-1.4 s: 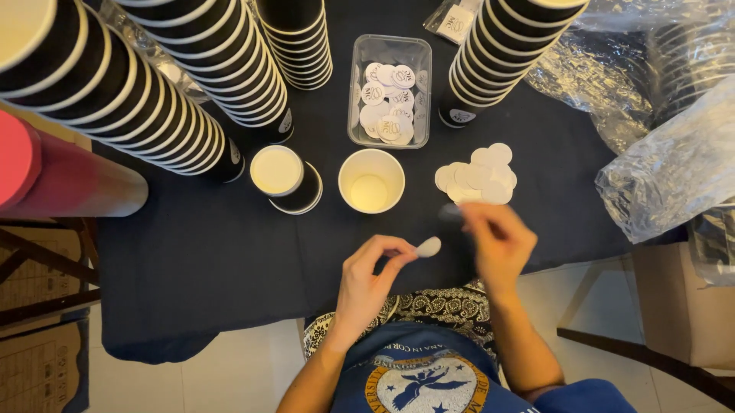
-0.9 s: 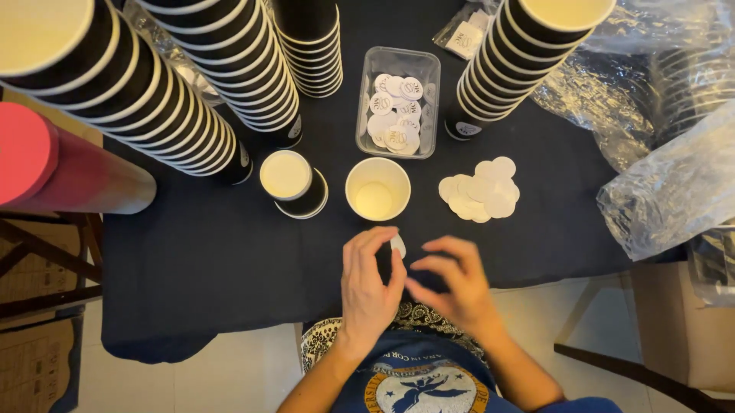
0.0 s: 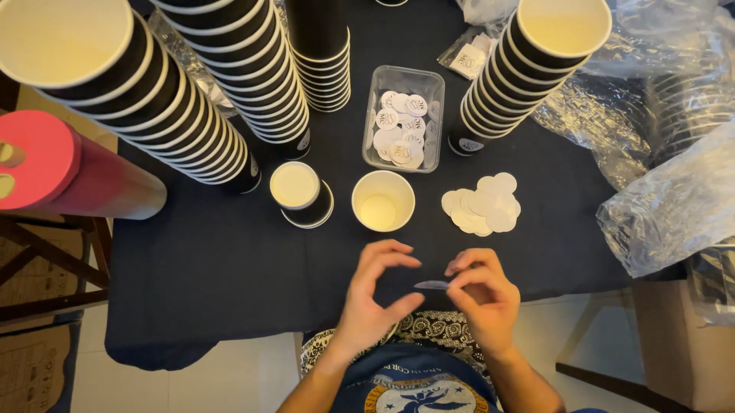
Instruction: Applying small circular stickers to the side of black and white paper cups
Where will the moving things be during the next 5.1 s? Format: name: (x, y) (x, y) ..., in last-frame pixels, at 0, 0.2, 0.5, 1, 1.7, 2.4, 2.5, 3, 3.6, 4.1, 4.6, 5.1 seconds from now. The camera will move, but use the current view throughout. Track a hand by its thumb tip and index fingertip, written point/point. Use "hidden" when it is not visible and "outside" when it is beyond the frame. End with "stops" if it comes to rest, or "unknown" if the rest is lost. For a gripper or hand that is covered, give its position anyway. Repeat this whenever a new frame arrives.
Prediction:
black and white paper cup: (382, 201) (382, 201) (382, 201) (382, 201) (386, 216) (402, 245) (393, 236) (402, 229) (409, 231) (416, 243) (417, 232) (404, 224)
round white logo sticker: (432, 285) (428, 274) (427, 263) (437, 268) (464, 257) (453, 278) (463, 283) (444, 290) (429, 254) (436, 272) (444, 292) (413, 244)
left hand: (415, 287)/(412, 267) (415, 277)/(413, 276) (411, 273)/(408, 270) (404, 276)/(402, 255) (408, 223)/(377, 193) (433, 277)/(406, 211) (427, 272)/(400, 208) (404, 235)/(392, 200) (405, 230)/(403, 204) (414, 278)/(417, 232) (412, 271)/(409, 210) (401, 232)/(397, 198)
right hand: (447, 290)/(450, 289) (442, 292)/(446, 284) (442, 270)/(462, 247) (460, 266)/(455, 268) (477, 261)/(480, 267) (462, 274)/(464, 277) (470, 279)/(471, 283) (456, 287)/(461, 291) (444, 260)/(447, 265) (461, 321)/(466, 312) (458, 294)/(460, 292) (426, 249)/(427, 250)

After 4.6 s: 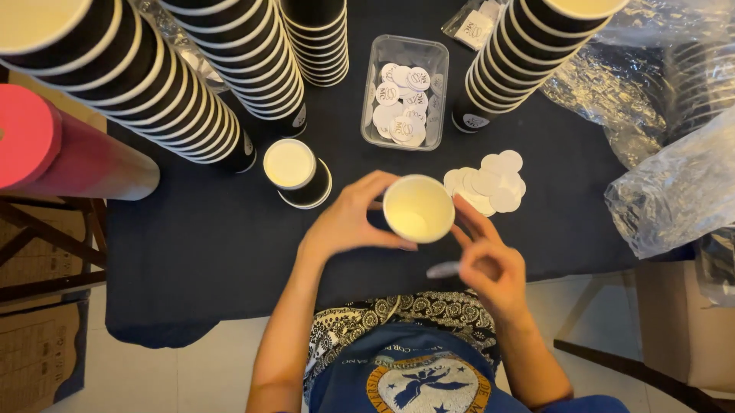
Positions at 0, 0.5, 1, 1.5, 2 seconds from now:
black and white paper cup: (417, 209) (403, 200) (402, 203) (405, 204) (410, 225)
round white logo sticker: (443, 270) (412, 221) (409, 218) (409, 219) (413, 245)
left hand: (411, 249)/(409, 186) (401, 208)/(397, 174) (399, 207)/(397, 178) (401, 213)/(398, 179) (407, 237)/(406, 198)
right hand: (458, 272)/(460, 270) (427, 226)/(427, 227) (423, 223)/(425, 222) (412, 221)/(425, 221) (401, 241)/(434, 178)

